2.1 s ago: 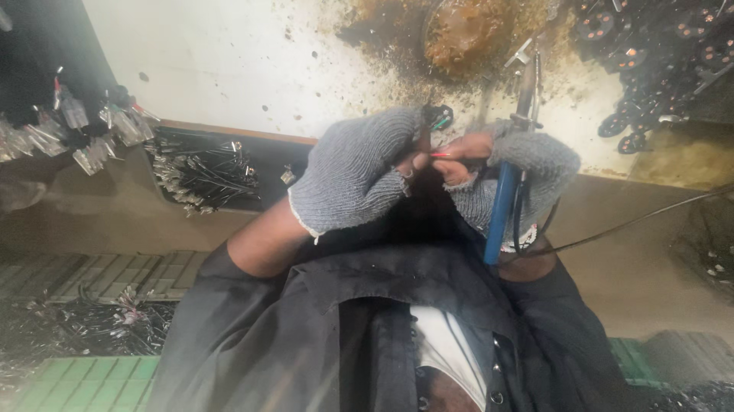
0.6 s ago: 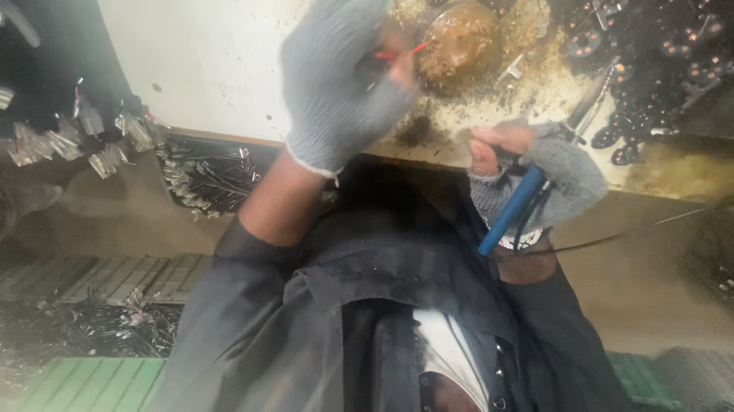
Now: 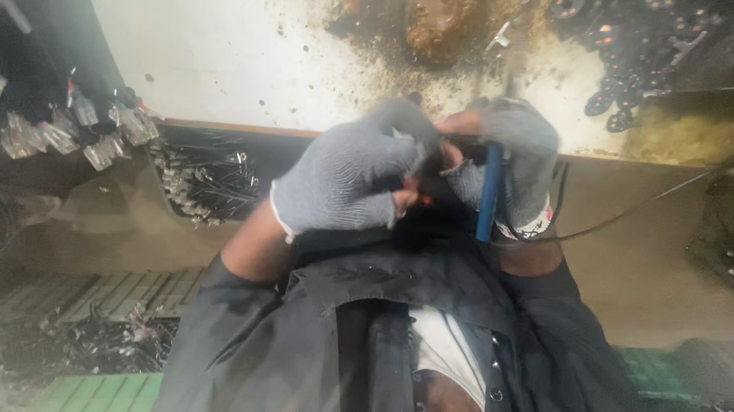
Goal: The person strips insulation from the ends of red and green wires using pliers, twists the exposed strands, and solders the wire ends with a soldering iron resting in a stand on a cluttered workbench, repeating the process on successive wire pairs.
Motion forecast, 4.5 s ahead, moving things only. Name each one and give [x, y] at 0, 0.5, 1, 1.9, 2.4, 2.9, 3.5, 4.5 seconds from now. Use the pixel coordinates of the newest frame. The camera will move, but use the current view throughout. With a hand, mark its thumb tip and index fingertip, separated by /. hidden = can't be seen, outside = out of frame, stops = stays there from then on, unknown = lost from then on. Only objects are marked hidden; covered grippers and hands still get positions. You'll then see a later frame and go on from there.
blue-handled soldering iron: [497, 147] [478, 134] [474, 137] [458, 198] [458, 202] [464, 193] [496, 161] [539, 129]
cable with red and green wires: [415, 189] [412, 118] [413, 118] [408, 114] [413, 117] stops
left hand: [415, 197]/[400, 185] [409, 127]/[393, 121] [410, 130]/[403, 124] [415, 122]/[405, 112] [411, 142]/[407, 117] [413, 139]/[410, 111] [411, 118]/[405, 113] [411, 120]/[402, 117]
right hand: [434, 142]/[443, 123] [439, 117]/[434, 125] [439, 116]/[433, 132] [447, 190]/[445, 196] [457, 185]/[449, 196] [462, 176]/[459, 188] [448, 177]/[459, 161] [469, 99]/[483, 81]

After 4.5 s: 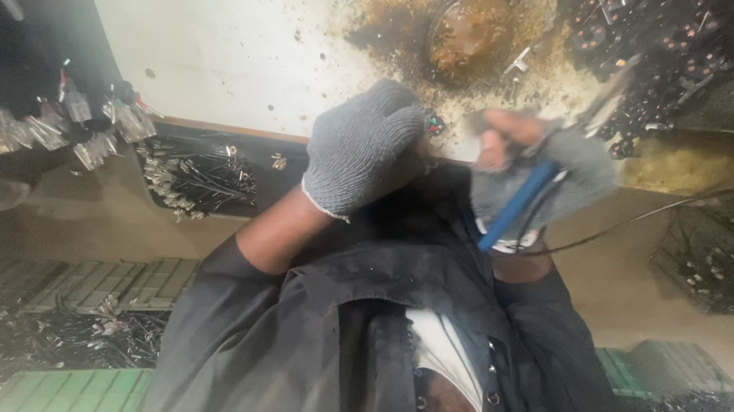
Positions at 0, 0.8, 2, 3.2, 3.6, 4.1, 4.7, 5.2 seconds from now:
blue-handled soldering iron: [553, 158] [559, 145] [522, 147] [486, 166] [508, 147] [508, 144] [530, 182] [554, 188]
cable with red and green wires: [425, 128] [426, 129] [312, 175] hidden hidden hidden hidden hidden
small black round connector: [435, 124] [435, 125] [353, 170] hidden hidden hidden hidden hidden
small black round connector: [477, 121] [474, 123] [477, 110] hidden [451, 126] stops
left hand: [421, 134]/[413, 131] [421, 134]/[417, 129] [300, 152]/[290, 152] [485, 105]/[500, 93] [39, 29]/[15, 16] [64, 22]/[35, 5] [394, 223]/[402, 189] [414, 172]/[418, 167]
right hand: [486, 122]/[501, 106] [488, 133]/[515, 121] [468, 127]/[486, 122] [471, 132]/[474, 125] [448, 134]/[466, 137] [446, 131]/[474, 129] [457, 178]/[461, 172] [466, 179]/[482, 178]

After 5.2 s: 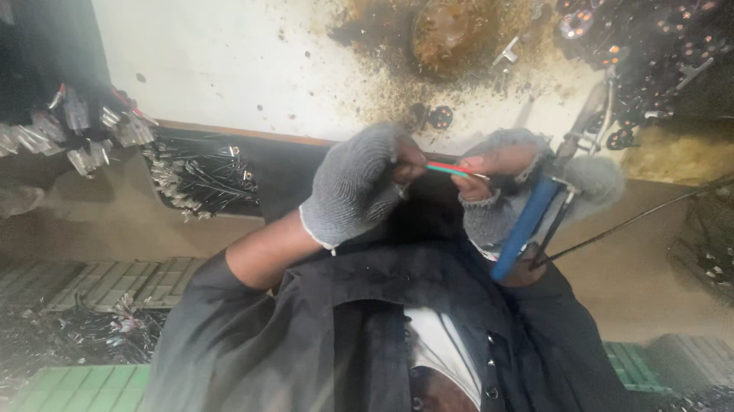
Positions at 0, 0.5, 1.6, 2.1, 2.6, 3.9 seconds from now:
blue-handled soldering iron: [548, 181] [537, 186] [527, 156] [544, 165] [492, 147] [488, 206]
small black round connector: [440, 117] [440, 117] [440, 117] [440, 117] [440, 118] [427, 126]
cable with red and green wires: [434, 167] [410, 176] [412, 160] [384, 163] [375, 32] [416, 135]
left hand: [407, 168]/[410, 163] [423, 186]/[428, 154] [421, 170]/[410, 158] [418, 140]/[397, 140] [406, 40]/[389, 28] [407, 150]/[408, 125]
right hand: [460, 174]/[476, 172] [449, 189]/[461, 184] [440, 157]/[458, 150] [455, 154]/[473, 147] [449, 126]/[461, 121] [479, 214]/[484, 178]

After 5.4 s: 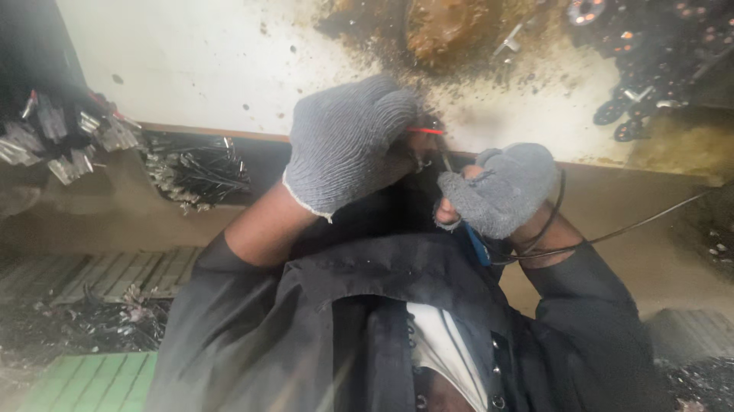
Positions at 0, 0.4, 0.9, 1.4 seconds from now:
blue-handled soldering iron: [461, 204] [478, 202] [492, 199] [512, 136]
right hand: [447, 188]/[453, 204] [453, 188]/[465, 182] [464, 179]/[471, 166] [455, 141]/[467, 125]

